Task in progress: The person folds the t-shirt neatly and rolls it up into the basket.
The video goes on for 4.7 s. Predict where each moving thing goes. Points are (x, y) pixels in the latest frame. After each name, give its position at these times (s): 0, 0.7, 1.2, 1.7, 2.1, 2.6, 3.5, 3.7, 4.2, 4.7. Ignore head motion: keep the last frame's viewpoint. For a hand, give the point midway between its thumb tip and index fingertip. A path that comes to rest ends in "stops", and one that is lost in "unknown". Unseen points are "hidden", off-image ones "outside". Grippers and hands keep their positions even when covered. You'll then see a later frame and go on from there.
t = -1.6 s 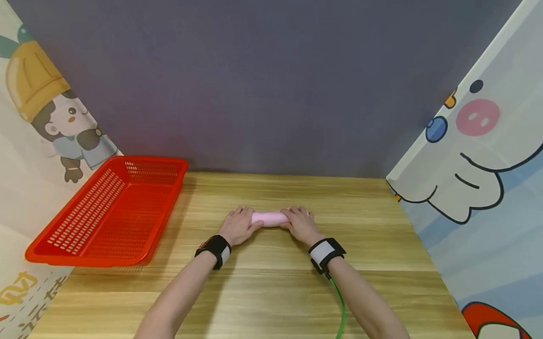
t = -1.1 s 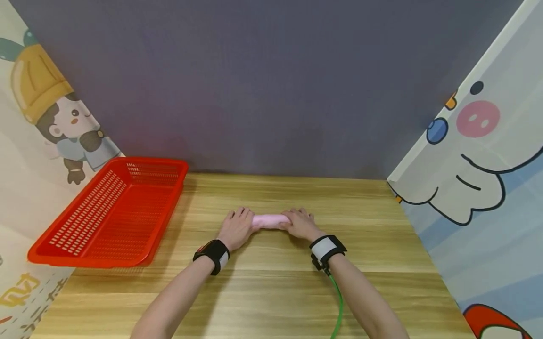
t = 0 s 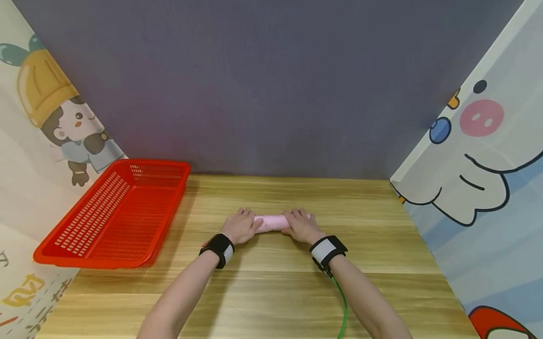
pink t-shirt: (271, 223) (271, 225) (269, 229) (272, 233) (274, 234) (278, 238) (262, 226) (253, 222) (219, 209) (171, 202)
left hand: (259, 219) (259, 225) (258, 233) (260, 239) (267, 247) (276, 253) (264, 233) (254, 218) (220, 203) (170, 196)
right hand: (284, 225) (283, 218) (281, 217) (296, 211) (297, 211) (294, 213) (276, 199) (264, 197) (232, 183) (187, 173)

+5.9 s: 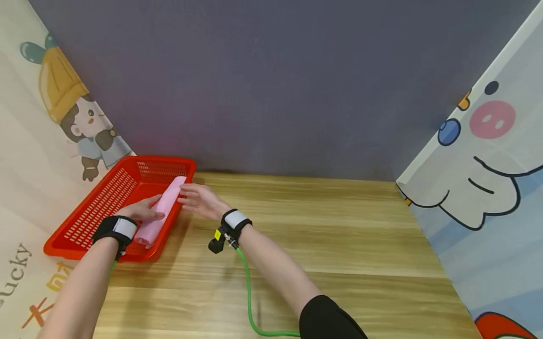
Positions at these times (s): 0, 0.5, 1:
right hand: (182, 187) (213, 188) (250, 193)

